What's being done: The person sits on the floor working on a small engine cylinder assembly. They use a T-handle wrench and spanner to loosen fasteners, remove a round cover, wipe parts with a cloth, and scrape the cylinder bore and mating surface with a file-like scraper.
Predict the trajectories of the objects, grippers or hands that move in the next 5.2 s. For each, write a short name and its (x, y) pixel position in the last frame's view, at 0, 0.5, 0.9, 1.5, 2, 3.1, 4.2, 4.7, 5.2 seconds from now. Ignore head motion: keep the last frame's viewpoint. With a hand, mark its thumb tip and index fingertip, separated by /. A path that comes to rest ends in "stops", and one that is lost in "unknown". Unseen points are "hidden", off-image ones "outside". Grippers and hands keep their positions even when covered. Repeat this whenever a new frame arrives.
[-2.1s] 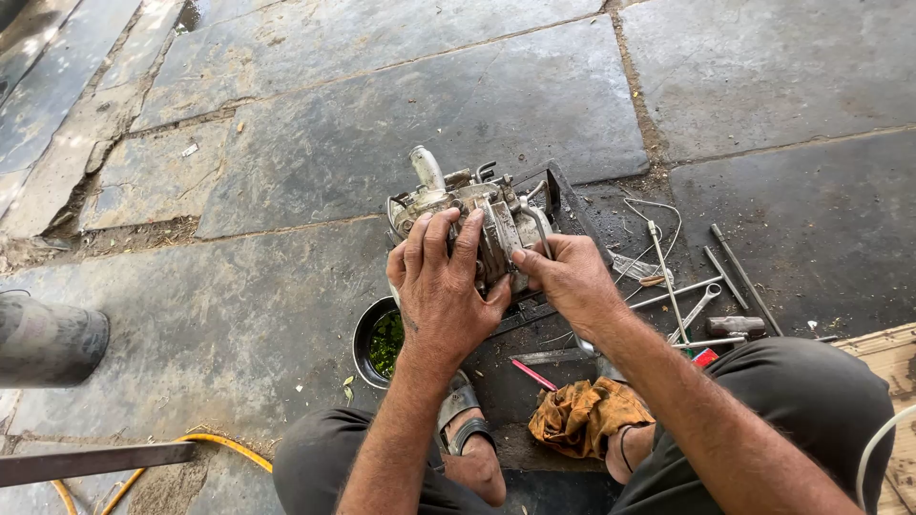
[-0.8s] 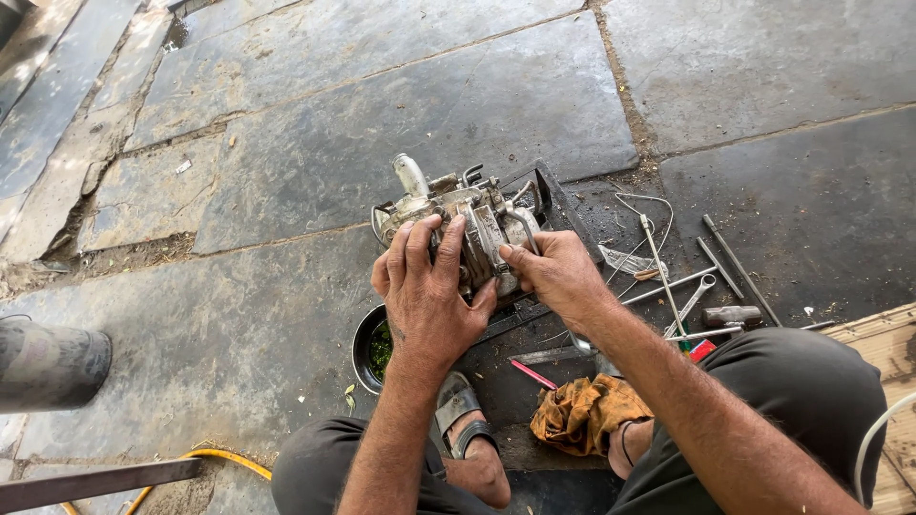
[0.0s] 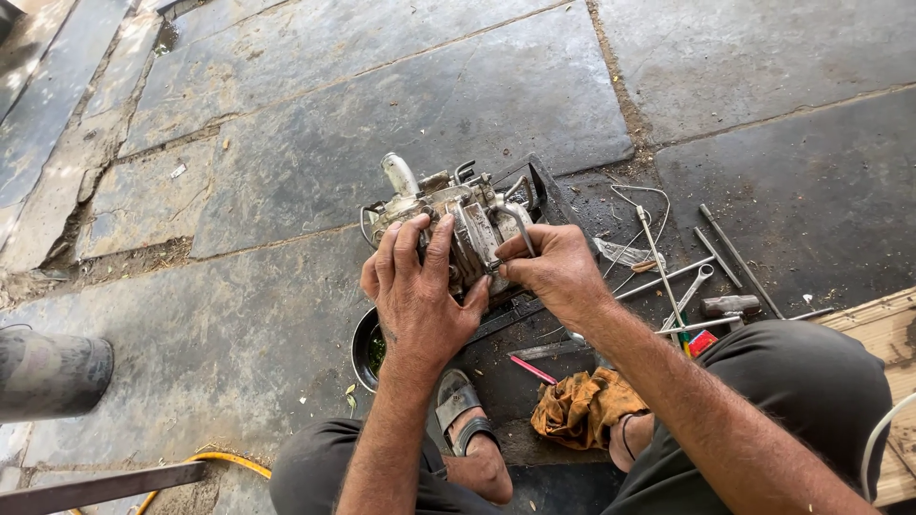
large offset ring spanner: (544, 269) (599, 265) (669, 314) (657, 324) (629, 306) (605, 316) (613, 226) (649, 178) (579, 94)
orange cloth rag: (584, 409) (584, 409) (584, 409) (602, 396) (585, 310) (600, 354) (573, 390) (564, 385) (542, 401)
left hand: (484, 289)/(448, 220) (480, 290)/(443, 221) (484, 287)/(446, 217) (606, 395)/(568, 370) (578, 318)/(580, 310) (580, 319)/(584, 323) (581, 384)/(566, 388) (577, 393)/(551, 377) (585, 389)/(575, 336)
right hand: (503, 271)/(497, 256) (558, 242)/(558, 232) (647, 313)/(647, 304) (640, 315)/(642, 311) (613, 310)/(615, 306) (593, 327)/(598, 319) (590, 227)/(590, 215) (665, 138)/(634, 145) (562, 43)/(536, 91)

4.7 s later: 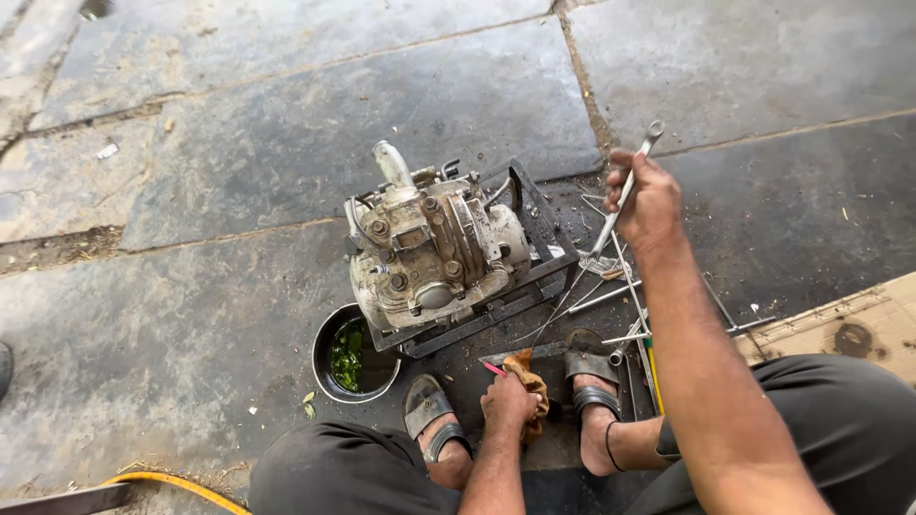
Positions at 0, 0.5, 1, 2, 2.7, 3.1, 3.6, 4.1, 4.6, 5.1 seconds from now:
large offset ring spanner: (625, 190) (582, 98) (471, 87) (536, 229) (594, 201) (592, 191) (613, 181) (506, 133) (530, 194) (620, 254)
orange cloth rag: (528, 391) (511, 397) stops
left hand: (541, 398)/(514, 382) (568, 391)/(556, 339) (452, 235)/(399, 192) (440, 240)/(419, 216) (441, 240)/(420, 217) (439, 240)/(415, 215) (440, 240)/(417, 217) (439, 241)/(416, 218) (437, 241)/(415, 214) (446, 220)/(423, 192)
right hand: (642, 154)/(613, 158) (573, 45)/(539, 91) (439, 14)/(430, 77) (530, 214)/(488, 228) (573, 184)/(562, 187) (572, 195)/(563, 179) (607, 166)/(583, 170) (467, 118)/(486, 159) (492, 178)/(504, 215) (596, 223)/(594, 261)

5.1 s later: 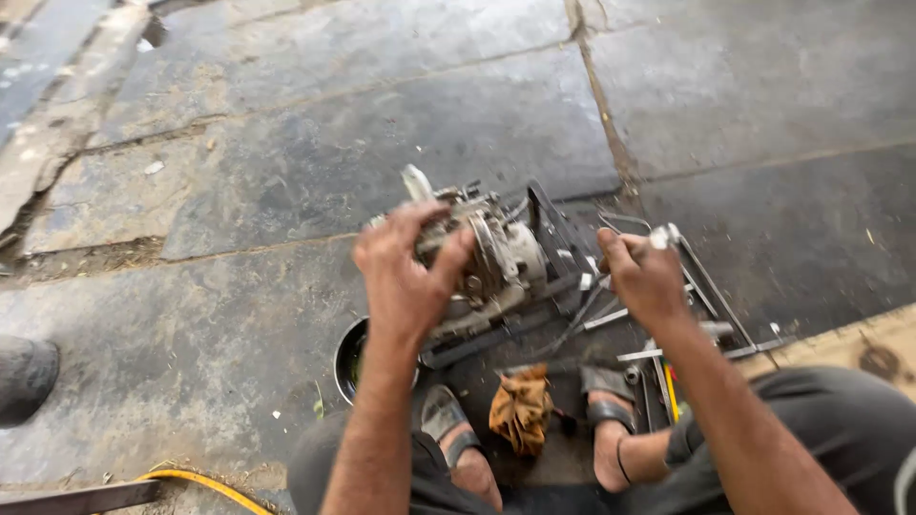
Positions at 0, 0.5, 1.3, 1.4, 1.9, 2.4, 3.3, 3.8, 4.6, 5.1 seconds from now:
large offset ring spanner: (627, 260) (564, 376) (563, 384) stops
slim offset ring spanner: hidden hidden hidden hidden hidden (646, 373) (651, 251) (607, 194) (554, 185) (595, 236)
left hand: (463, 230)/(440, 204) (475, 197)/(473, 205) (485, 194)/(493, 191) (492, 185)/(488, 184) (520, 149)/(503, 158) (508, 141)/(491, 149) (513, 144)/(493, 157) (510, 162)/(495, 168) (508, 158)/(493, 169) (502, 153)/(495, 163)
right hand: (603, 231)/(602, 267) (551, 374)/(559, 388) (624, 364)/(627, 363) (634, 368)/(637, 364) (637, 375)/(641, 368) (633, 379)/(642, 370) (646, 241)/(640, 246) (627, 163)/(616, 164) (552, 151)/(547, 152) (596, 180)/(581, 160)

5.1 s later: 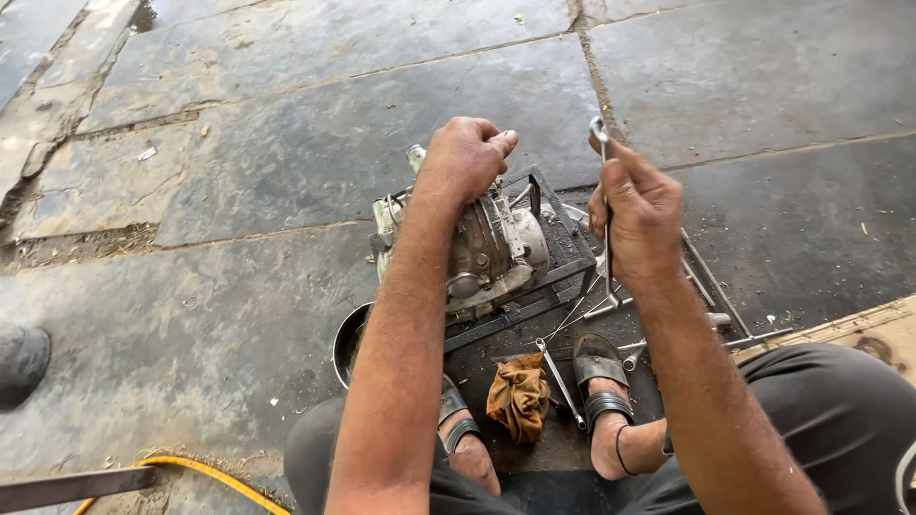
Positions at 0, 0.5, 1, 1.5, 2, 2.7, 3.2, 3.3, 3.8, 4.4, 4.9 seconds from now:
slim offset ring spanner: (607, 215) (557, 250) (540, 248) (613, 265) (602, 384) (573, 364) stops
long T-handle socket wrench: (719, 290) (719, 290) (719, 290) (719, 290) (719, 290) (715, 286) (745, 260) (740, 239) (674, 111) (624, 156) (613, 168)
left hand: (513, 135)/(504, 146) (516, 134)/(504, 144) (516, 131)/(503, 137) (503, 168)/(512, 160) (500, 181)/(520, 164) (537, 173)/(533, 166) (535, 143)/(520, 146) (534, 143)/(518, 148) (524, 147)/(510, 147) (514, 183)/(514, 179) (513, 188)/(516, 174)
right hand: (608, 164)/(593, 144) (521, 200)/(503, 189) (509, 212)/(493, 208) (617, 222)/(613, 206) (603, 361)/(611, 361) (740, 344)/(747, 358) (793, 292)/(780, 295) (785, 250)/(776, 253) (827, 58)/(804, 72) (722, 103)/(715, 125) (696, 137)/(686, 159)

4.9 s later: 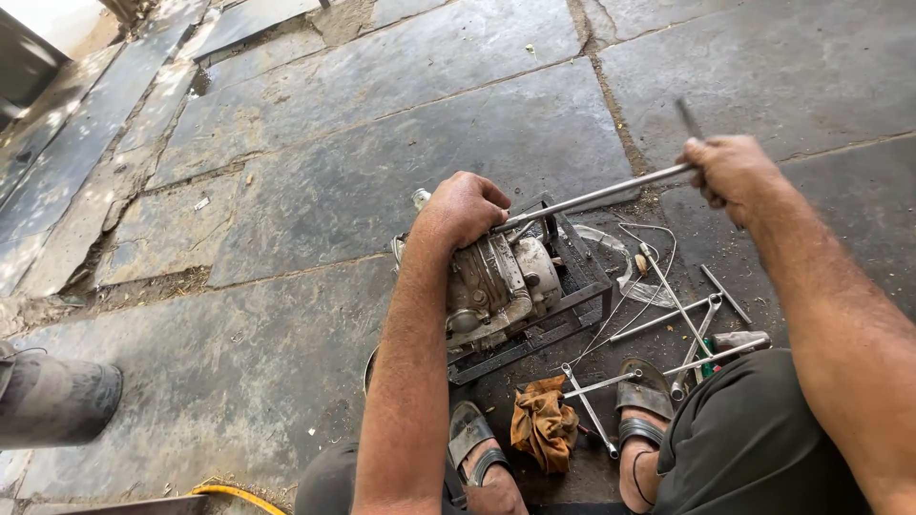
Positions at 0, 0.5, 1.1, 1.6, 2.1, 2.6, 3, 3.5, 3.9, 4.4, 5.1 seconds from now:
left hand: (502, 219)/(505, 205) (509, 207)/(506, 207) (523, 231)/(509, 225) (520, 242)/(506, 232) (515, 241)/(500, 229) (515, 246)/(503, 231) (515, 246)/(505, 226) (518, 248)/(507, 232) (518, 227)/(506, 222) (517, 246)/(497, 226) (515, 245)/(493, 223)
right hand: (688, 156)/(681, 178) (704, 109)/(706, 136) (693, 141)/(700, 144) (699, 155)/(708, 162) (760, 157)/(714, 123) (752, 114)/(699, 134) (742, 126)/(699, 140) (697, 179)/(681, 168) (773, 94)/(734, 113) (637, 144)/(624, 154) (593, 169)/(584, 176)

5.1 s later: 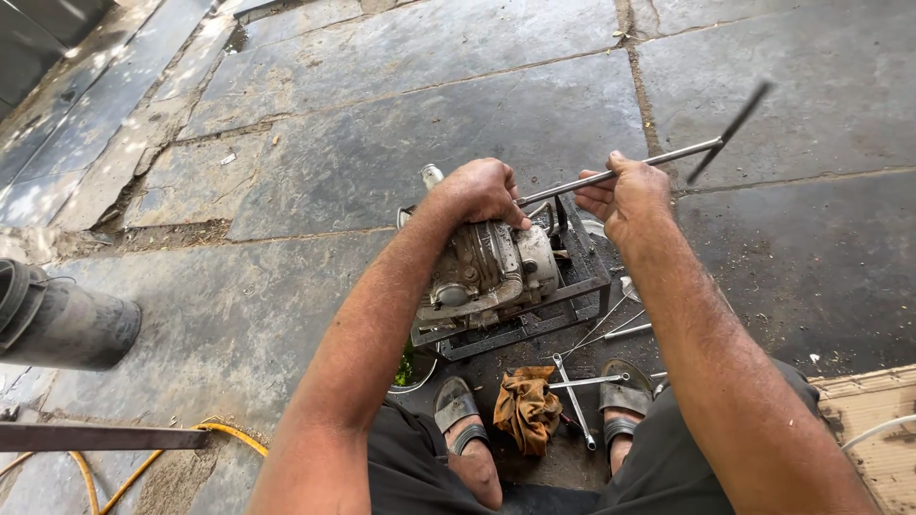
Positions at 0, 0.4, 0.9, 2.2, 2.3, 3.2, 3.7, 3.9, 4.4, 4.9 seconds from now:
long T-handle socket wrench: (618, 172) (615, 173) (617, 172) (737, 263) (740, 311) (744, 378) stops
left hand: (529, 226)/(510, 202) (525, 211)/(514, 203) (523, 211)/(516, 203) (507, 217)/(508, 210) (508, 220)/(504, 210) (522, 217)/(496, 197) (414, 196)/(411, 193) (417, 199)/(409, 192) (405, 199)/(406, 195) (471, 248)/(442, 201)
right hand: (619, 155)/(609, 163) (613, 163)/(603, 168) (614, 157)/(600, 167) (769, 245)/(752, 245) (765, 278)/(751, 280) (593, 206)/(588, 207) (492, 204)/(504, 234) (490, 214)/(499, 229) (492, 211)/(500, 224) (496, 226)/(495, 215)

